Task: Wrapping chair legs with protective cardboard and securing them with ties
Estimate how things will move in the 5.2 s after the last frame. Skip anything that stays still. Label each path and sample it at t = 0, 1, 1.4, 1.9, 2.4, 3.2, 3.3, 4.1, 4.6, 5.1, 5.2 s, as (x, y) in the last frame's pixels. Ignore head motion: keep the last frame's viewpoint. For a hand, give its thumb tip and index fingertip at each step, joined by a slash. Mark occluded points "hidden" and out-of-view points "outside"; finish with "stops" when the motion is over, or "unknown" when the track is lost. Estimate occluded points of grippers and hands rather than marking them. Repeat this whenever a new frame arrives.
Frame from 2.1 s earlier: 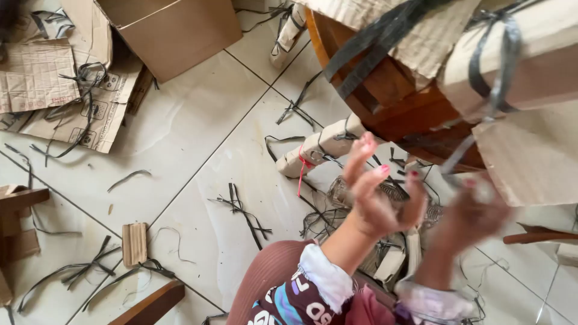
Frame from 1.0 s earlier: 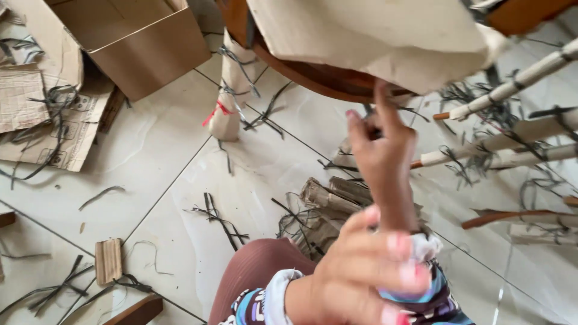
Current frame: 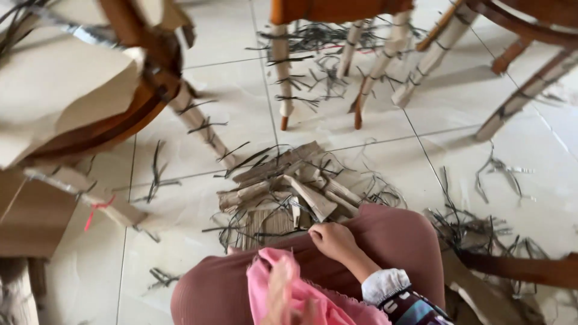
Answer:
right hand: (313, 232)/(312, 233) (310, 234)/(307, 231) (297, 240)/(294, 225) (279, 225)/(271, 218) (194, 292)/(188, 292) outside outside outside outside outside outside

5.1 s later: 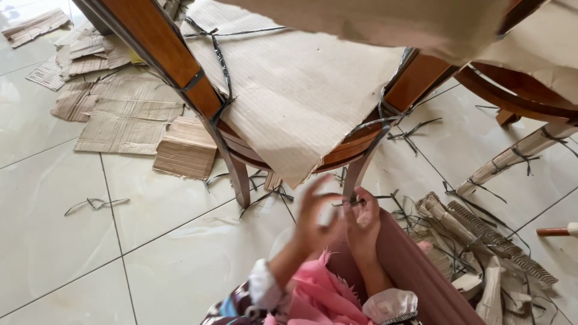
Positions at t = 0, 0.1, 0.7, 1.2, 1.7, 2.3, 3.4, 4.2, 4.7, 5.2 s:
wooden chair with bare legs and cardboard-covered seat: (298, 95) (298, 95) (331, 87) (360, 98) (375, 105) (394, 86) (399, 68) (471, 69) stops
left hand: (336, 206)/(340, 191) (287, 188)/(270, 177) (271, 156)/(250, 137) (330, 183)/(302, 168) (370, 186)/(319, 164) (392, 200)/(366, 217) (498, 208)/(502, 188) (489, 209)/(471, 180) (492, 209)/(475, 178) (556, 229)/(558, 215)
right hand: (347, 204)/(359, 188) (344, 196)/(351, 184) (353, 164)/(359, 150) (422, 169)/(418, 163) (447, 175)/(441, 165) (478, 165)/(467, 155) (506, 228)/(506, 230) (472, 171)/(495, 168) (479, 173)/(498, 166) (529, 207)/(530, 201)

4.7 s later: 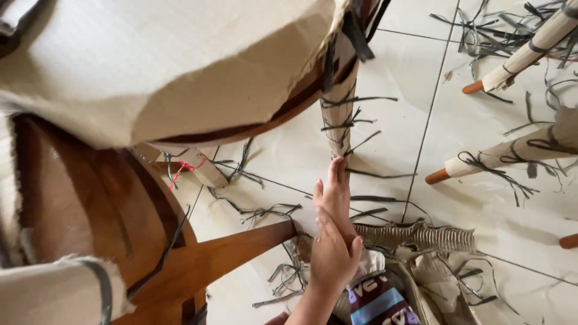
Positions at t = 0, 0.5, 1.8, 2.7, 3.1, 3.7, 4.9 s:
wooden chair with bare legs and cardboard-covered seat: (90, 226) (90, 226) (90, 226) (18, 290) (23, 287) (76, 312) outside
left hand: (359, 237)/(321, 208) (408, 304)/(406, 258) outside outside outside outside outside
right hand: (330, 178)/(343, 155) (381, 236)/(380, 219) outside outside outside outside outside

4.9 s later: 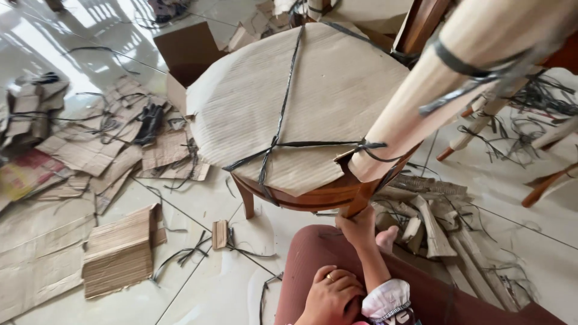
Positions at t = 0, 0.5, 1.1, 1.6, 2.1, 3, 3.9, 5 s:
curled corrugated cardboard piece: (433, 229) (433, 229) (433, 229) (433, 229) (433, 229) (429, 221) (448, 239) (388, 229)
black plastic tie strip: hidden hidden (388, 217) (417, 234) (450, 253) hidden (508, 235) hidden
left hand: (359, 296)/(362, 292) (350, 287)/(354, 284) (355, 286)/(362, 283) (364, 279)/(370, 278) (406, 271)/(407, 275) (402, 273)/(403, 274) (408, 277)/(407, 260) (371, 247)/(367, 226)
right hand: (341, 219)/(351, 224) (343, 222)/(365, 194) (369, 249)/(371, 237) (370, 231)/(366, 226) (460, 269)/(456, 264) (428, 240)/(437, 228) (473, 258)/(477, 254) (363, 236)/(375, 227)

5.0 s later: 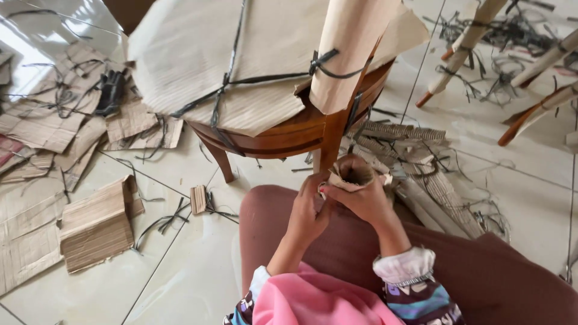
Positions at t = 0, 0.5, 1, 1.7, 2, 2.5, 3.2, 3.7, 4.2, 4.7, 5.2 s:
curled corrugated cardboard piece: (350, 173) (331, 171) (330, 176) (334, 168) (333, 169) (329, 168) (322, 178) (322, 175) (327, 157) (332, 174) (333, 171)
black plastic tie strip: hidden hidden (384, 125) (365, 172) (360, 170) (340, 168) (308, 182) (286, 192) (338, 171) stops
left hand: (333, 193)/(330, 172) (320, 171)/(314, 172) (320, 174)/(306, 170) (337, 175)/(332, 166) (335, 177)/(329, 168) (326, 181)/(321, 174) (298, 165)/(311, 170) (300, 167)/(306, 166) (330, 162)/(335, 154) (322, 163)/(333, 149) (331, 162)/(338, 149)
right hand: (325, 183)/(337, 172) (337, 160)/(350, 158) (337, 149)/(358, 146) (380, 165)/(374, 143) (377, 172)/(381, 154) (328, 164)/(345, 140) (312, 153)/(316, 148) (311, 152)/(327, 146) (345, 164)/(349, 152) (351, 168)/(343, 149) (349, 173)/(334, 172)

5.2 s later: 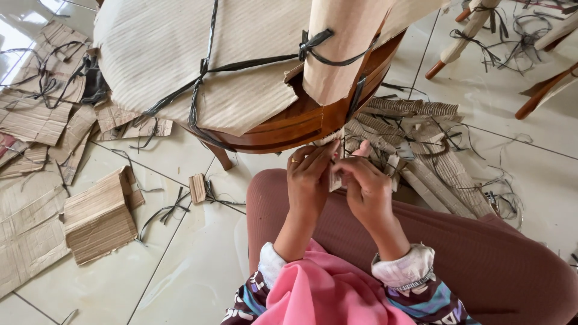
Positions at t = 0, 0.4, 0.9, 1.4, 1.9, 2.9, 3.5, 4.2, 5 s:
black plastic tie strip: (336, 162) (352, 150) (350, 156) (333, 165) (332, 173) (326, 162) (327, 155) (335, 160) (334, 157)
left hand: (330, 155)/(338, 142) (335, 153)/(338, 148) (341, 153)/(347, 142) (341, 151)/(345, 144) (342, 164)/(346, 164) (316, 159)/(329, 166) (292, 153)/(298, 163) (299, 152)/(298, 152) (319, 162)/(313, 161)
right hand: (351, 166)/(334, 167) (393, 165)/(378, 153) (348, 180)/(334, 176) (353, 150)/(348, 146) (343, 157)/(337, 149) (337, 151)/(339, 156) (359, 165)/(342, 170) (343, 164)/(338, 162) (339, 159)/(344, 150)

